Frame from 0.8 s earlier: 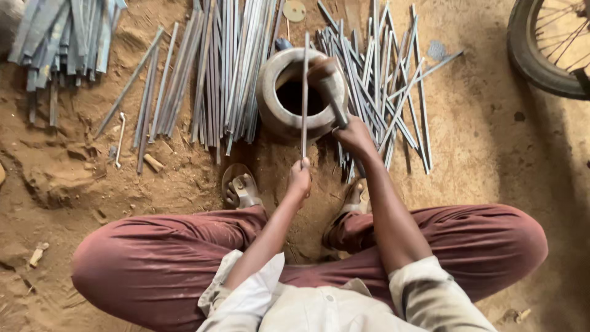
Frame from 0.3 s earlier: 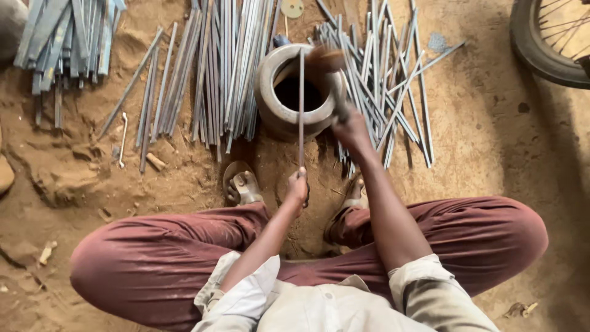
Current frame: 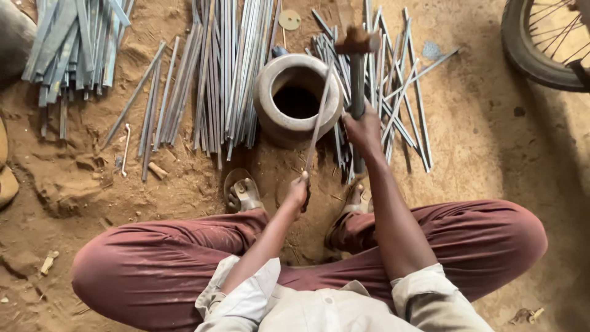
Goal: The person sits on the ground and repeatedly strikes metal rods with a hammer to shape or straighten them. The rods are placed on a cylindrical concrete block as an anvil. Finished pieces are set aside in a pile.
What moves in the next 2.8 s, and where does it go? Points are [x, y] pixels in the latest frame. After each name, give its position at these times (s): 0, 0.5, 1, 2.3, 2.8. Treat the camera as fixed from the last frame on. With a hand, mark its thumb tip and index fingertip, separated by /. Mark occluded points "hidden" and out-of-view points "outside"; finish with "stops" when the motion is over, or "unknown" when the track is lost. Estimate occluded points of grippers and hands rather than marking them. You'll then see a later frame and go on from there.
hammer with rusty head: [357, 78] [349, 117] [420, 18] [330, 65] [337, 111]
thin metal rod: [320, 118] [313, 124] [314, 124] [298, 105] [304, 115]
left hand: [306, 169]/[308, 184] [308, 173]/[306, 182] [309, 177]/[311, 184] [295, 159]/[300, 177] [319, 167]/[310, 165]
right hand: [346, 117]/[347, 112] [337, 137]/[345, 136] [393, 40]/[395, 23] [331, 94]/[336, 99] [328, 120]/[348, 115]

